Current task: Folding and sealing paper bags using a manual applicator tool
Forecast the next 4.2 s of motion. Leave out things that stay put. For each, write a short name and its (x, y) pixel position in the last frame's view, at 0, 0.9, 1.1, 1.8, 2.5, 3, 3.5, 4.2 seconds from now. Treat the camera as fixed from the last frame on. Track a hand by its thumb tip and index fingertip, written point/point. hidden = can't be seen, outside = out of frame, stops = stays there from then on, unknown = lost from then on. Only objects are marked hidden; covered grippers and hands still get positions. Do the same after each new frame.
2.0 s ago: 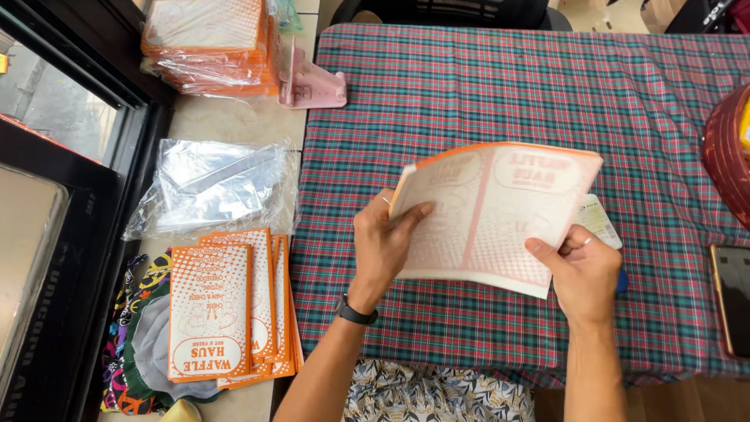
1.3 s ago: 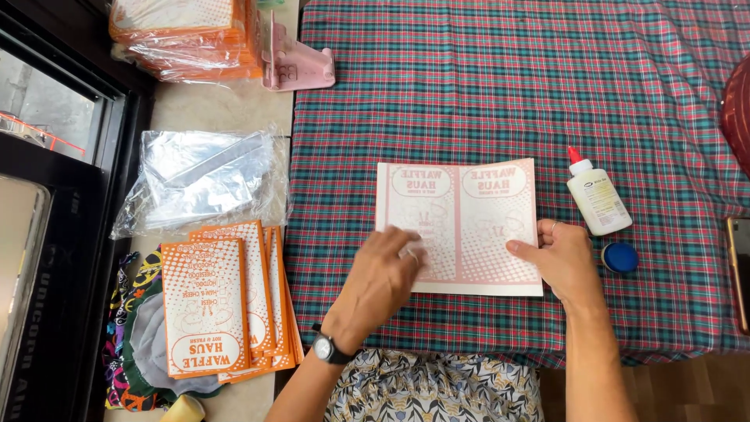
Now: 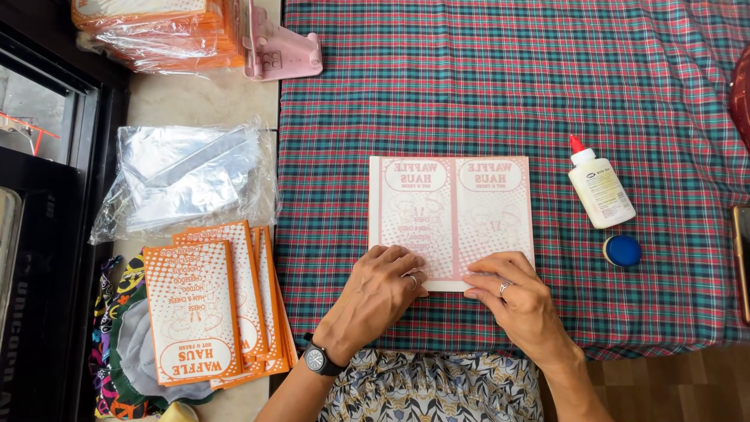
left hand: (429, 290)/(414, 288) (425, 271)/(412, 285) (427, 274)/(421, 277) (389, 280)/(382, 276) (389, 264)/(374, 273) (390, 261)/(371, 273) (391, 262)/(374, 269) (394, 295)/(411, 271)
right hand: (464, 293)/(463, 274) (463, 281)/(465, 272) (451, 284)/(456, 276) (455, 285)/(459, 278) (455, 274)/(460, 269) stops

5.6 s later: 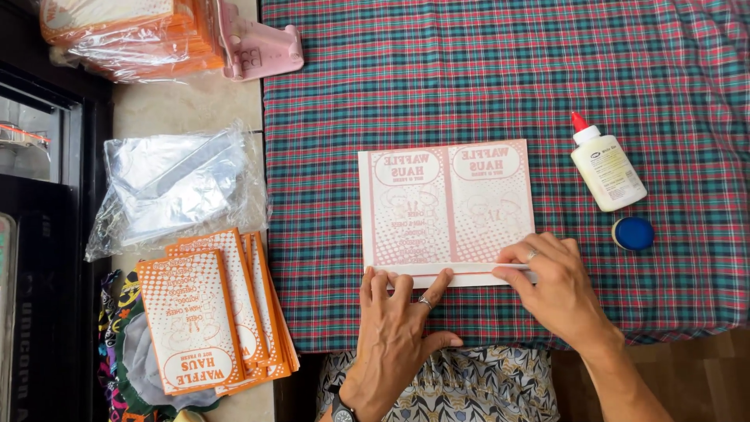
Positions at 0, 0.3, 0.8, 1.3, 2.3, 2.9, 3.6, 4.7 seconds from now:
round blue lid-like pressing tool: (633, 233) (633, 233) (633, 233) (634, 235) (534, 268) (430, 274) (408, 271) hidden
left hand: (464, 340)/(449, 268) (466, 340)/(448, 268) (463, 336)/(449, 266) (461, 336)/(447, 267) (457, 336)/(443, 266) (456, 350)/(407, 265) (420, 293)/(412, 264) (357, 274)/(354, 259)
right hand: (494, 274)/(501, 269) (497, 271)/(505, 266) (519, 267)/(530, 250) (609, 239)/(630, 233) (514, 283)/(526, 264) (418, 288)/(422, 271) (433, 290)/(436, 268) (445, 285)/(437, 273)

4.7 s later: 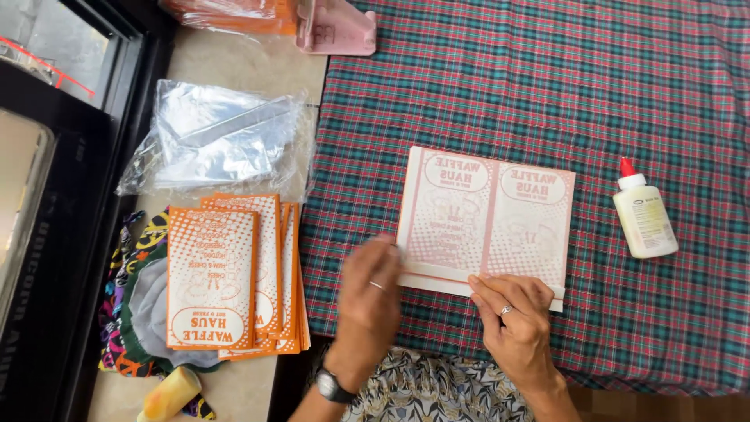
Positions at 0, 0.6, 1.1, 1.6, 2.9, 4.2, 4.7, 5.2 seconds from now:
Waffle Haus paper bag sheet: (487, 223) (490, 223) (491, 222) (488, 221) (482, 198) (476, 199) stops
left hand: (394, 265)/(398, 249) (386, 269)/(402, 267) (410, 262)/(396, 276) (410, 264)/(394, 280) (484, 276)/(485, 272) (516, 273)/(509, 270) stops
right hand: (473, 294)/(470, 281) (473, 295)/(471, 282) (469, 284)/(475, 282) (455, 273)/(467, 273) (539, 285)/(540, 276) (537, 276)/(540, 283) (533, 274)/(540, 285) (531, 273)/(539, 283)

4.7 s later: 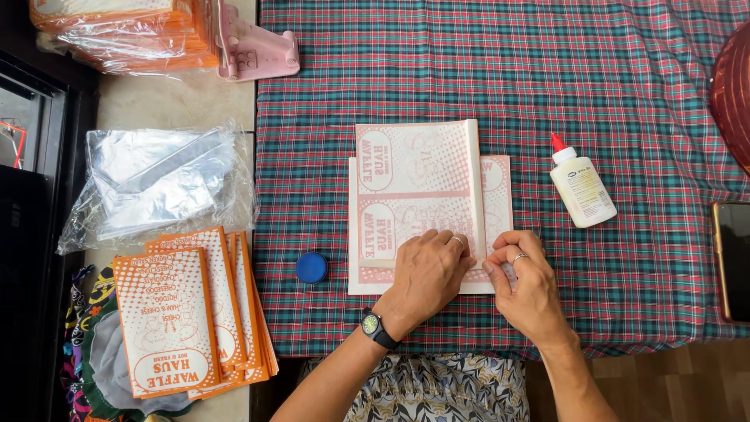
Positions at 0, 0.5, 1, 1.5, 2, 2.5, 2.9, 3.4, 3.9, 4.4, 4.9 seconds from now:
round blue lid-like pressing tool: (311, 267) (311, 267) (311, 267) (311, 267) (311, 267) (311, 267) (311, 267) (311, 267) (324, 266) (337, 264) (352, 263)
left hand: (467, 260)/(460, 259) (468, 260)/(458, 257) (470, 256)/(458, 242) (434, 261)/(414, 264) (429, 261)/(406, 264) (374, 262)/(361, 267) (373, 260)/(359, 266) (361, 263)/(364, 253) (335, 260)/(341, 251) (316, 259)/(311, 241) (360, 271)/(357, 247)
right hand: (484, 260)/(492, 269) (482, 259)/(491, 268) (502, 278)/(489, 272) (480, 289)/(471, 271) (486, 296)/(453, 268) (445, 295)/(431, 268) stops

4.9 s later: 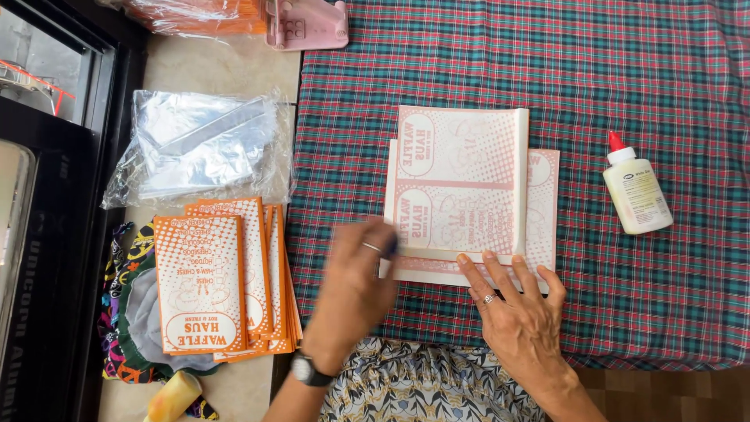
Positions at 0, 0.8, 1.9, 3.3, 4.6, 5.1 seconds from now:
Waffle Haus paper bag sheet: (461, 184) (460, 185) (459, 184) (444, 207) (442, 228) (428, 277)
round blue lid-like pressing tool: (388, 245) (392, 251) (351, 244) (591, 273) (566, 196) (566, 196)
left hand: (395, 254)/(395, 229) (397, 261)/(397, 235) (364, 252)/(359, 227) (438, 289)/(421, 279) (489, 305)/(489, 294) (484, 274)/(495, 250)
right hand: (474, 287)/(466, 259) (482, 295)/(480, 254) (524, 301)/(508, 250) (574, 274)/(599, 258) (530, 229)/(524, 235) (494, 280)/(484, 256)

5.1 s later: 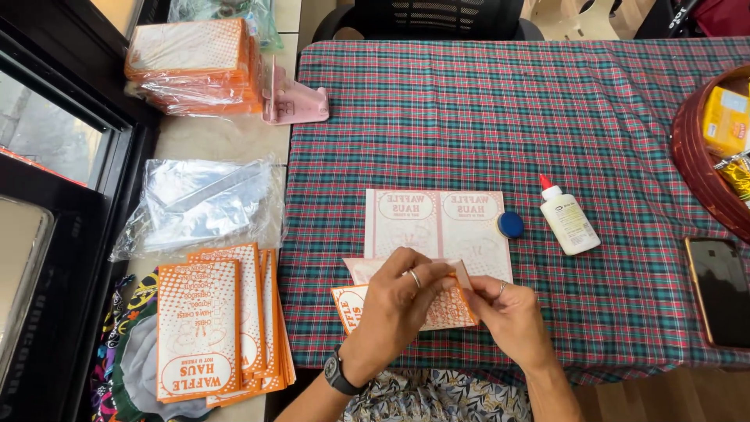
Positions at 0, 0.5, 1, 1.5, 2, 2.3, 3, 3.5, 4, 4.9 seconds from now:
Waffle Haus paper bag sheet: (404, 294) (403, 302) (401, 296) (410, 314) (416, 310) (451, 261) (433, 241) stops
round blue lid-like pressing tool: (510, 224) (510, 224) (510, 224) (510, 224) (510, 224) (510, 224) (510, 224) (510, 224) (509, 221) (498, 283)
left hand: (446, 281)/(452, 261) (448, 280)/(450, 264) (424, 261)/(419, 258) (429, 281)/(417, 281) (439, 283)/(437, 274) (447, 244)/(454, 244) (410, 302)/(412, 287) (414, 292)/(405, 293) (410, 282)/(414, 280) (409, 281)/(412, 279)
right hand: (462, 296)/(452, 277) (457, 306)/(444, 289) (466, 323)/(464, 320) (483, 333)/(482, 329) (475, 332)/(491, 291) (498, 273)/(509, 267) (460, 299)/(448, 287) (456, 298)/(447, 285) (496, 229)/(505, 222) (483, 290)/(491, 277)

